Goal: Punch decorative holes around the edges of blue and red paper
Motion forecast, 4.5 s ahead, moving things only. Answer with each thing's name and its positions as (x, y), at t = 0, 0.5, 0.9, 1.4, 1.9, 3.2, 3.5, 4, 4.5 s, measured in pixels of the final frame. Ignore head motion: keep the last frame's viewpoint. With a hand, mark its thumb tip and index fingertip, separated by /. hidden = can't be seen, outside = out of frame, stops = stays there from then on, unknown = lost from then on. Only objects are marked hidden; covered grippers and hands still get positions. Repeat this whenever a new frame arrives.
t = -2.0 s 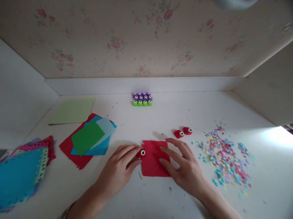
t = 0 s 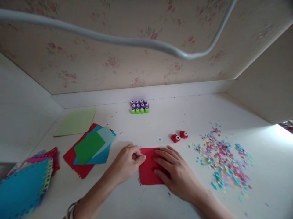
red craft punch: hidden hidden hidden (131, 157) (143, 171) (192, 134) stops
left hand: (142, 155)/(140, 160) (143, 155)/(140, 159) (141, 154)/(142, 158) (131, 159)/(132, 150) (139, 174)/(143, 162) (178, 142)/(177, 139) (175, 135)/(180, 132) (180, 139)/(189, 136) (133, 115)/(139, 112)
right hand: (157, 168)/(151, 160) (157, 170)/(152, 161) (157, 170)/(152, 162) (157, 169)/(153, 160) (154, 179)/(149, 161) (197, 133)/(192, 131) (197, 136)/(189, 132) (198, 137)/(189, 132) (170, 158)/(162, 152)

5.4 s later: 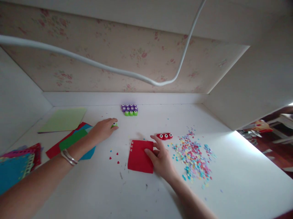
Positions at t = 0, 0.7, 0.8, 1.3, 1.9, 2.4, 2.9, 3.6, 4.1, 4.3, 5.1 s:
red paper square: (141, 156) (146, 155) (146, 156) (147, 159) (143, 160) (143, 163) (142, 162) (141, 160) stops
green craft punch: (114, 125) (126, 150) (126, 151) (127, 153) (129, 155) (129, 155) (129, 155) (126, 155) (127, 156) (127, 156) (128, 158)
left hand: (117, 126)/(118, 122) (122, 155)/(126, 147) (122, 155)/(126, 147) (124, 156)/(127, 149) (127, 160)/(129, 151) (127, 159)/(129, 153) (126, 161)/(128, 149) (133, 153)/(134, 155) (133, 155)/(131, 158) (133, 156)/(131, 160) (130, 159)/(133, 151)
right hand: (148, 149)/(149, 139) (147, 147)/(149, 143) (146, 147)/(149, 143) (145, 148)/(147, 144) (145, 153)/(142, 146) (143, 159)/(138, 151) (142, 158)/(139, 152) stops

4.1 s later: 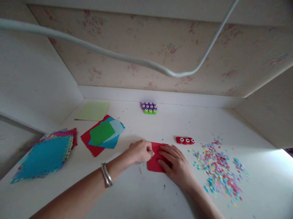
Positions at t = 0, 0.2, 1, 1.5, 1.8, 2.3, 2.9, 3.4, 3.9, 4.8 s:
green craft punch: (146, 154) (146, 154) (147, 156) (140, 146) (147, 156) (153, 161) (199, 137) (193, 136) stops
green craft punch: (154, 112) (154, 112) (154, 112) (154, 112) (154, 112) (154, 112) (154, 112) (154, 112) (154, 112) (145, 142)
left hand: (152, 154)/(150, 157) (152, 155)/(150, 158) (150, 157)/(152, 150) (137, 150)/(138, 142) (144, 159)/(148, 150) (148, 165)/(153, 155) (149, 165)/(153, 163) (144, 160)/(148, 164) (137, 154)/(144, 149) (141, 153)/(142, 145)
right hand: (160, 160)/(158, 153) (160, 160)/(158, 153) (160, 160)/(158, 153) (161, 159)/(158, 153) (160, 160)/(157, 148) (157, 164)/(152, 156) (201, 138)/(203, 136) (197, 130)/(197, 132) (155, 113)/(154, 111) (147, 143)/(144, 138)

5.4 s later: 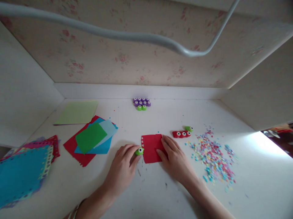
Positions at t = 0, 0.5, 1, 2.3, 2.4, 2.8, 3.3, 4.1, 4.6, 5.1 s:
left hand: (138, 155)/(141, 147) (137, 154)/(139, 147) (137, 155)/(140, 148) (138, 156)/(140, 149) (139, 156)/(141, 149) (142, 160)/(143, 151) (142, 159)/(143, 154) (141, 158)/(144, 154) (141, 161)/(143, 152) (148, 151)/(148, 152)
right hand: (160, 149)/(159, 138) (161, 147)/(162, 135) (165, 143)/(165, 136) (163, 145)/(162, 142) (163, 145)/(161, 142) (161, 155)/(157, 146) (157, 159)/(152, 150) (156, 160)/(151, 149) (156, 159)/(152, 150) (157, 159)/(152, 152)

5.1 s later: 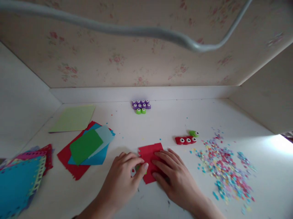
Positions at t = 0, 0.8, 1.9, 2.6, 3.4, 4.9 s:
red paper square: (152, 162) (153, 163) (155, 162) (155, 162) (155, 162) (159, 162)
green craft punch: (138, 168) (144, 172) (137, 182) (188, 133) stops
green craft punch: (144, 111) (144, 111) (144, 111) (144, 111) (143, 111) (135, 169)
left hand: (146, 164)/(146, 164) (145, 164)/(141, 168) (135, 185)/(137, 170) (131, 186)/(137, 179) (130, 183)/(137, 183) (132, 175)/(133, 163)
right hand: (157, 173)/(151, 164) (157, 174)/(152, 166) (140, 195)/(130, 186) (189, 130)/(189, 131) (142, 113)/(141, 109) (166, 160)/(166, 149)

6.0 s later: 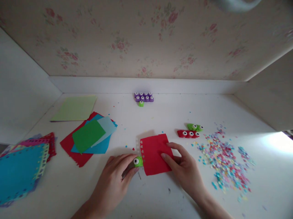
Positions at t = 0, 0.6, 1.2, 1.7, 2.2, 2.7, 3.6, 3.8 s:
red paper square: (157, 155) (155, 155) (151, 156) (151, 156) (151, 157) (151, 157) stops
green craft punch: (138, 162) (141, 164) (141, 165) (140, 164) (140, 164) (137, 166) (134, 172) (130, 169)
left hand: (136, 167)/(138, 156) (139, 169)/(140, 159) (138, 172)/(140, 162) (137, 171)/(140, 163) (136, 172)/(140, 163) (146, 161)/(146, 163) (134, 159)/(135, 161) (132, 170)/(133, 159)
right hand: (163, 154)/(166, 146) (162, 157)/(162, 148) (159, 164)/(153, 153) (158, 165)/(153, 154) stops

